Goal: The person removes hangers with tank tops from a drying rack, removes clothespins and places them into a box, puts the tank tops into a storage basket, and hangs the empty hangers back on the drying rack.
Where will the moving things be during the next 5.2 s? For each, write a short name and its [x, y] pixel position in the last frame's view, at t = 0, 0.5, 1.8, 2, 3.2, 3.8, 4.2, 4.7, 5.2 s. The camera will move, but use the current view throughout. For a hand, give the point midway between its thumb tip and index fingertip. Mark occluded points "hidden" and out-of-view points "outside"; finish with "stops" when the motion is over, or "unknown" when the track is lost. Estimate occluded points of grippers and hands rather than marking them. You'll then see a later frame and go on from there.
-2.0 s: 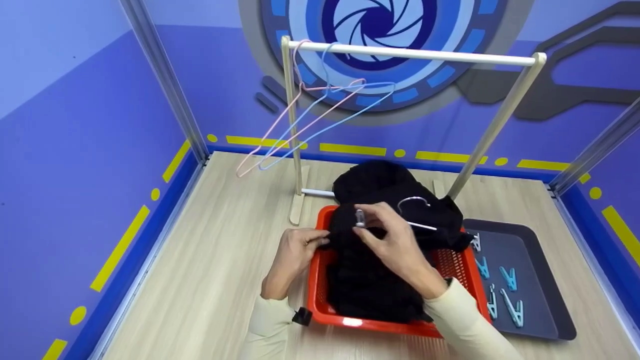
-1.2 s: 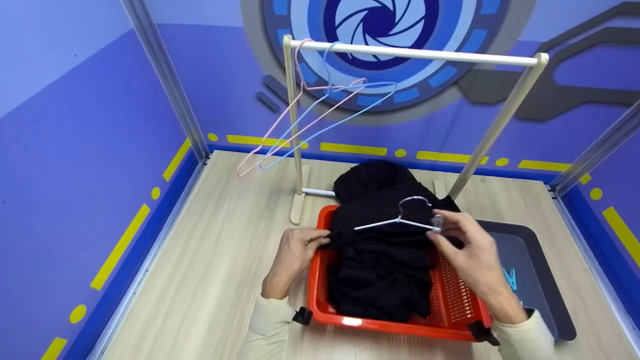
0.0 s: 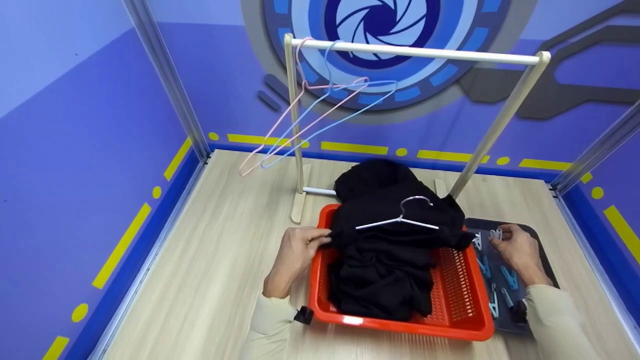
pale gray clothespin: [496, 235] [495, 241] hidden hidden [499, 248] stops
white wire hanger: [400, 222] [400, 222] [400, 222] [400, 222] [402, 234] [405, 240] [427, 237] [434, 232] [428, 236]
left hand: [335, 238] [335, 239] [334, 239] [335, 239] [340, 240] [341, 238] [328, 229] [320, 225] [330, 233]
right hand: [497, 238] [502, 243] [482, 213] [463, 213] [411, 241] [414, 246] [444, 246] [464, 245] [453, 243]

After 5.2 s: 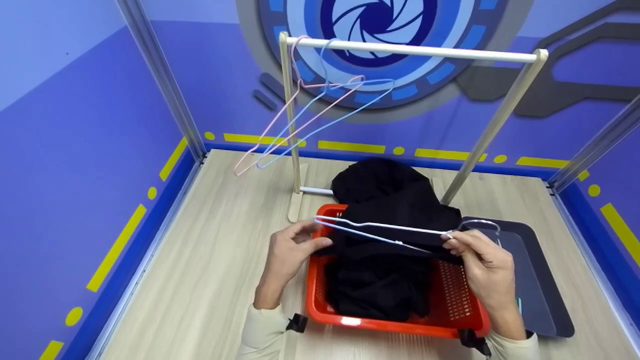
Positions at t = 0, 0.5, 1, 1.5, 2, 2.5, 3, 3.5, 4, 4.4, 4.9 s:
white wire hanger: [425, 237] [408, 240] [397, 240] [392, 235] [369, 225] [362, 222] [359, 219] [356, 212] [346, 193] [340, 193] [335, 195]
left hand: [327, 233] [343, 236] [342, 239] [338, 235] [315, 229] [306, 229] [305, 228] [305, 228] [312, 231] [312, 234] [308, 237]
right hand: [451, 243] [422, 244] [426, 239] [458, 247] [501, 237] [523, 238] [523, 239] [518, 239] [489, 241] [448, 252] [415, 271]

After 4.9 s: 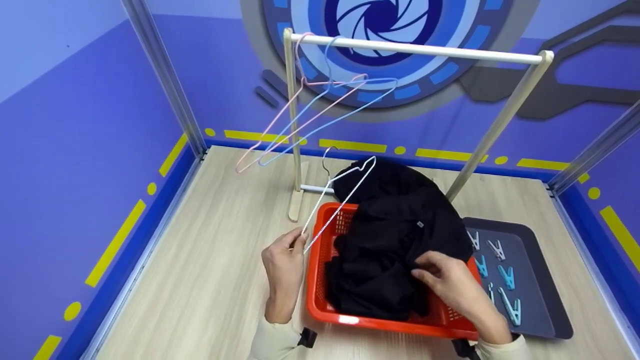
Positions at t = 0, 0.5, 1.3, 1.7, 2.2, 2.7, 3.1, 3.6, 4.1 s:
black tank top: [400, 215] [395, 215] [393, 215] [397, 210] [400, 222] [393, 239] [388, 243] stops
right hand: [416, 271] [419, 230] [411, 210] [433, 192] [437, 210] [390, 266] [398, 237] [391, 204] [388, 208]

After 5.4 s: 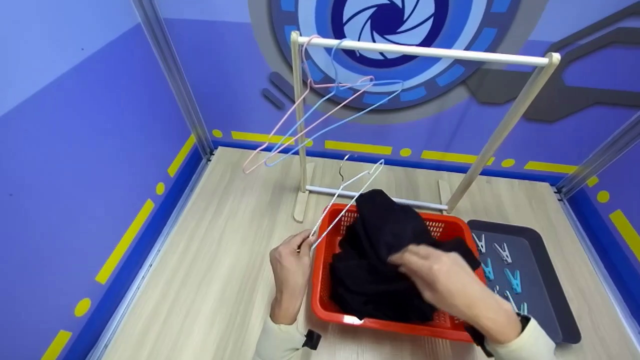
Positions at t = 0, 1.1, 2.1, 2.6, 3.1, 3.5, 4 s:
white wire hanger: [343, 197] [345, 198] [343, 196] [343, 190] [344, 149] [352, 121] [358, 102]
black tank top: [388, 246] [383, 257] [389, 262] stops
left hand: [318, 238] [320, 238] [318, 237] [317, 228] [314, 192] [320, 165] [331, 143]
right hand: [398, 267] [404, 285] [474, 264] stops

